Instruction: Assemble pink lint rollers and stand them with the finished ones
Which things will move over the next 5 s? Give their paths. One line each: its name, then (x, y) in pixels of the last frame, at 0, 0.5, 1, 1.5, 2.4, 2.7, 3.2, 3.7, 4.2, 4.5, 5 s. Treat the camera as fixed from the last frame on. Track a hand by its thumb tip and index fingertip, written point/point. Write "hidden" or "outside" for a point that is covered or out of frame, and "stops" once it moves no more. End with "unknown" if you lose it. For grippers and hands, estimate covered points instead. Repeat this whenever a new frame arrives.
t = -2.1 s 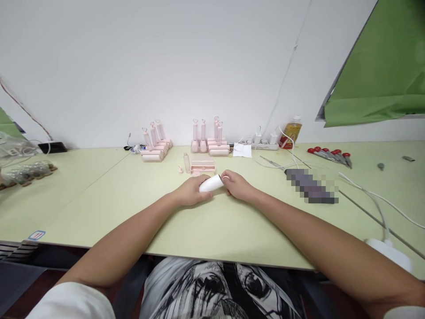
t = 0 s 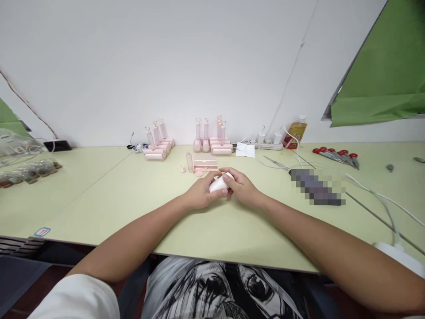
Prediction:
round pink end cap: (199, 174) (203, 179) (207, 184) (205, 183) (201, 184) (200, 184) (204, 178) hidden hidden hidden hidden
left hand: (225, 187)/(225, 177) (206, 183)/(207, 174) (211, 189)/(206, 185) (206, 186)/(203, 185) (203, 165)/(210, 184) (202, 163)/(214, 182) (200, 161)/(212, 170) (211, 175)/(206, 160) (209, 176)/(199, 152) (215, 189)/(218, 167) (203, 174)/(205, 162)
right hand: (223, 176)/(218, 170) (232, 167)/(230, 169) (230, 169)/(228, 170) (227, 172)/(229, 173) (219, 187)/(222, 182) (219, 187)/(222, 183) (219, 190)/(215, 180) (220, 181)/(219, 171) stops

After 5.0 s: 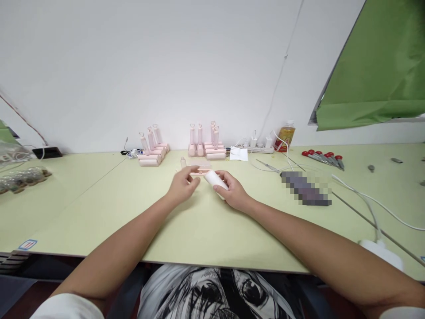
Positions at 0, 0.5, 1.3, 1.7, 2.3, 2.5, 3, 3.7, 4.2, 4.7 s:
clear pink roller handle: (183, 164) (183, 164) (183, 165) (182, 166) (186, 166) (193, 167) (200, 180) (209, 184) (210, 189) (212, 189)
pink hanging loop cap: hidden hidden hidden hidden hidden hidden hidden (197, 180) (197, 187) (201, 188)
left hand: (197, 179)/(199, 167) (190, 171)/(180, 161) (190, 170)/(184, 169) (188, 173)/(183, 167) (191, 171)/(185, 174) (197, 173)/(190, 176) (202, 168)/(196, 175) (202, 172)/(205, 173) (203, 192)/(197, 196) (205, 191)/(195, 195)
right hand: (215, 186)/(213, 174) (215, 188)/(213, 174) (218, 192)/(212, 177) (221, 186)/(217, 174) (223, 193)/(215, 183) (217, 189)/(214, 174) (208, 198)/(206, 196) (212, 191)/(212, 190) stops

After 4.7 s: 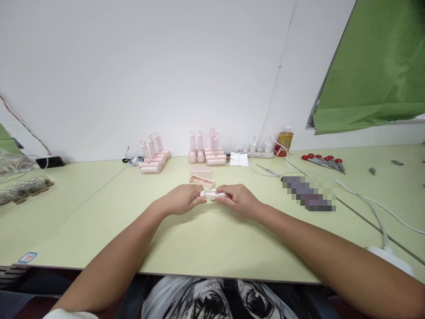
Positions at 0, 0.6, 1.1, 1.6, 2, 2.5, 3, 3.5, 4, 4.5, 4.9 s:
white adhesive roll: (216, 191) (216, 191) (216, 191) (222, 189) (227, 184) (230, 180) (233, 185) (225, 184) (223, 184) (218, 187) (222, 188)
pink roller housing: (203, 181) (203, 181) (203, 181) (202, 181) (205, 184) (204, 188) (201, 175) (219, 175) (217, 179) (212, 184) (212, 194)
clear pink roller handle: (214, 195) (212, 199) (203, 201) (200, 205) (200, 205) (200, 205) (200, 205) (200, 205) (200, 205) hidden hidden
pink hanging loop cap: (203, 194) (204, 199) (194, 201) (184, 202) (184, 202) (184, 202) (184, 202) (184, 202) (184, 202) hidden hidden
left hand: (207, 198)/(197, 201) (209, 206)/(201, 206) (200, 204)/(200, 200) (192, 185)/(193, 179) (195, 181)/(194, 186) (197, 181)/(195, 182) (194, 183)/(196, 183) (213, 179)/(215, 174) (214, 176)/(214, 175) (209, 173)/(206, 164) (206, 172)/(207, 173)
right hand: (215, 198)/(215, 198) (216, 201)/(218, 203) (222, 186)/(224, 183) (224, 197)/(218, 187) (225, 183)/(223, 183) (228, 184)/(228, 166) (229, 178)/(232, 175) (225, 174)/(231, 175) (218, 181)/(228, 171) (211, 196)/(219, 168) (218, 184)/(217, 180)

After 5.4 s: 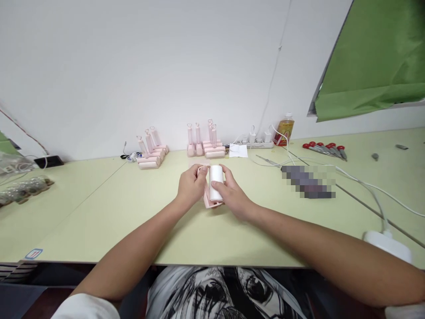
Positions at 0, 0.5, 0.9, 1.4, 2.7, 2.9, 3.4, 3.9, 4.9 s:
white adhesive roll: (216, 183) (214, 189) (213, 192) (212, 195) (232, 178) (231, 179) (228, 181) (227, 185) (217, 170)
pink roller housing: (208, 190) (207, 196) (206, 198) (205, 201) (223, 182) (223, 182) (220, 185) (219, 188) (210, 175)
translucent roller cover: (199, 167) (199, 167) (199, 167) (199, 167) (199, 167) (199, 167) (199, 167) (199, 167) (203, 159)
left hand: (205, 167)/(209, 169) (206, 172)/(212, 176) (206, 173)/(201, 185) (204, 170)/(204, 183) (212, 189)/(208, 186) (211, 187)/(211, 188) (211, 188)/(210, 192) (212, 190)/(208, 196) (206, 177)/(200, 187)
right hand: (212, 182)/(217, 166) (210, 196)/(207, 170) (212, 200)/(204, 174) (214, 205)/(202, 174) (224, 173)/(221, 168) (224, 173)/(222, 167) (220, 177)/(219, 170) (218, 181)/(219, 174) (205, 169)/(208, 165)

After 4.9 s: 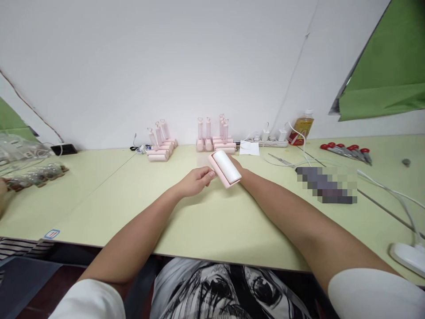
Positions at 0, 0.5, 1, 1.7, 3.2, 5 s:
white adhesive roll: (227, 167) (208, 162) (209, 162) (209, 159) hidden hidden
pink roller housing: (220, 171) (204, 167) (204, 168) (204, 165) (215, 163) (205, 149)
clear pink roller handle: (209, 176) (197, 172) (197, 173) (196, 170) (200, 163) (202, 134)
translucent roller cover: (214, 154) (215, 151) (210, 159) (211, 157) hidden (205, 152)
pink hanging loop cap: hidden hidden hidden hidden (191, 161) (201, 123)
left hand: (216, 173)/(208, 183) (203, 168)/(197, 177) (202, 169)/(196, 178) (200, 168)/(196, 176) (205, 171)/(205, 161) unknown
right hand: (213, 165)/(217, 160) (223, 157)/(223, 154) (216, 165)/(210, 157) (214, 163)/(210, 155) (221, 152)/(215, 167) (214, 161)/(213, 163)

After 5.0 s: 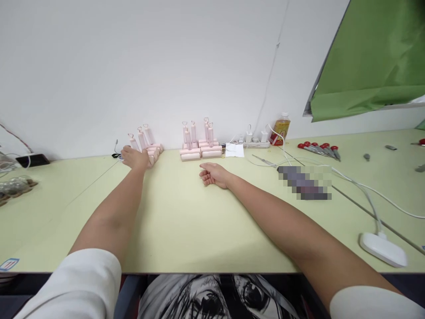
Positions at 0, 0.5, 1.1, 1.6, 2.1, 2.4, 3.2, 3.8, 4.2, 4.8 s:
pink lint roller: hidden (145, 161) (157, 163) (187, 172) (182, 171) (192, 177) (223, 176) stops
pink lint roller: (151, 158) (150, 155) (157, 157) (187, 165) (175, 162) (175, 171) (186, 190) (197, 200) (205, 194) (206, 191)
right hand: (201, 165)/(200, 167) (200, 166)/(200, 167) (200, 169)/(199, 168) (194, 173)/(197, 161) (184, 176)/(188, 160) (196, 181)/(197, 172) (228, 180)/(227, 168) (208, 209)/(199, 185) (209, 202)/(210, 190) (209, 201)/(209, 191)

